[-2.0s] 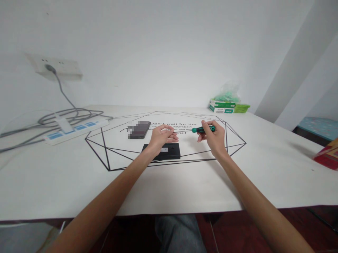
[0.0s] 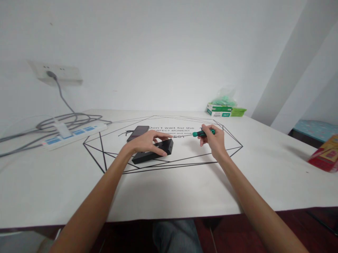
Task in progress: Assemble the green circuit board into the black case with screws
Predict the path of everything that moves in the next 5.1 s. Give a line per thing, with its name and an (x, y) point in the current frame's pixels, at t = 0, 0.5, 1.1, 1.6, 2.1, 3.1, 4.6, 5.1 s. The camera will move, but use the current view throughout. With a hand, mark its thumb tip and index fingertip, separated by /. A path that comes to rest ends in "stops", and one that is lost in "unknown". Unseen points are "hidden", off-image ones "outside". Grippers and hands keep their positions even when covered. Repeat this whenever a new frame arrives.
green and black screwdriver: (200, 134) (199, 135) (199, 135) (200, 136) (198, 140) (197, 144) stops
left hand: (166, 155)/(174, 138) (167, 155)/(174, 139) (168, 155)/(174, 137) (169, 157)/(175, 131) (173, 159)/(176, 135) (160, 139)/(162, 138) (166, 141)/(168, 144) (165, 139)/(168, 140)
right hand: (202, 124)/(203, 132) (200, 125)/(202, 132) (199, 125)/(201, 131) (199, 128)/(203, 135) (196, 133)/(203, 139) (194, 138)/(202, 146) (194, 143)/(200, 143) (193, 145)/(198, 144)

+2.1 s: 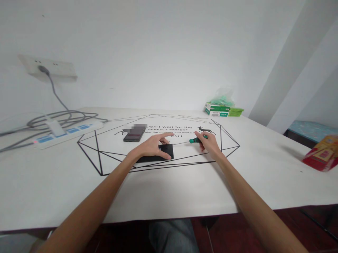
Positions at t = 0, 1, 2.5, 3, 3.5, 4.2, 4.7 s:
left hand: (170, 159)/(174, 135) (158, 138)/(160, 137) (164, 141)/(165, 143) stops
right hand: (194, 132)/(201, 138) (193, 137)/(200, 145) (192, 142)/(198, 143) (191, 145)/(196, 144) (190, 143)/(197, 144) (191, 140)/(199, 147) (191, 141)/(197, 145)

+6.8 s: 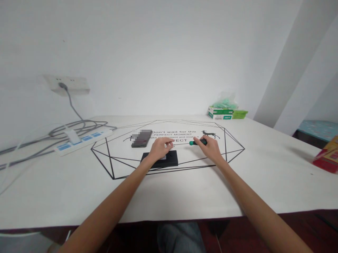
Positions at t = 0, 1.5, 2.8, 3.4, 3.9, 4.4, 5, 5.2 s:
green and black screwdriver: (196, 143) (196, 143) (203, 138) (200, 141) (198, 141) (198, 138) (198, 140) (200, 142)
black case with white label: (160, 159) (160, 159) (158, 154) (157, 152) (157, 153) (159, 152) stops
left hand: (171, 145)/(174, 142) (173, 145)/(177, 143) (171, 158)/(174, 143) (170, 155)/(173, 140) (171, 156)/(173, 141) (173, 156)/(174, 142) stops
right hand: (194, 138)/(199, 145) (193, 140)/(200, 145) (204, 133)/(206, 141) (199, 135)/(203, 142) (198, 136)/(202, 141) (197, 139)/(202, 135) (199, 141)/(200, 135) (199, 136)/(200, 137)

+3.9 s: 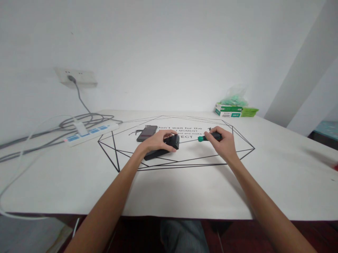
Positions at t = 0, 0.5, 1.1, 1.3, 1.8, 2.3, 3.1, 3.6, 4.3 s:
green and black screwdriver: (205, 138) (206, 135) (205, 136) (207, 139) (207, 141) (207, 147) stops
left hand: (176, 151)/(179, 137) (178, 152)/(179, 138) (179, 152)/(179, 138) (179, 152)/(180, 138) (180, 157)/(181, 142) (180, 158)/(181, 143) stops
right hand: (205, 133)/(210, 138) (204, 136)/(210, 131) (206, 137)/(207, 132) (206, 132)/(207, 133) (206, 134)/(210, 140) (206, 143)/(211, 148) (204, 145)/(209, 148) (205, 142)/(212, 150) (204, 146)/(212, 150)

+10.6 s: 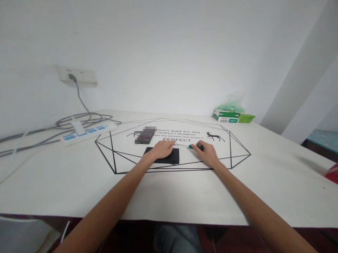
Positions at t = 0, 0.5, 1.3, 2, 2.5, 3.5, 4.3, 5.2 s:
green and black screwdriver: (195, 147) (194, 146) (193, 146) (192, 146) (192, 146) (206, 139) (205, 140) (207, 139)
tiny black screw: hidden hidden (173, 142) (173, 142) (172, 143) (183, 133) (182, 135) (185, 134)
left hand: (172, 146)/(176, 143) (173, 145)/(175, 141) (173, 143)/(172, 143) (172, 142)/(172, 143) (170, 143)/(172, 144) (172, 160)/(173, 145) (151, 147)/(162, 140) (165, 164)/(173, 150)
right hand: (192, 145)/(196, 150) (192, 144)/(195, 150) (191, 144)/(194, 149) (191, 145)/(194, 149) (189, 146)/(194, 149) (203, 138)/(206, 139) (202, 139)/(205, 141) (206, 137)/(208, 141)

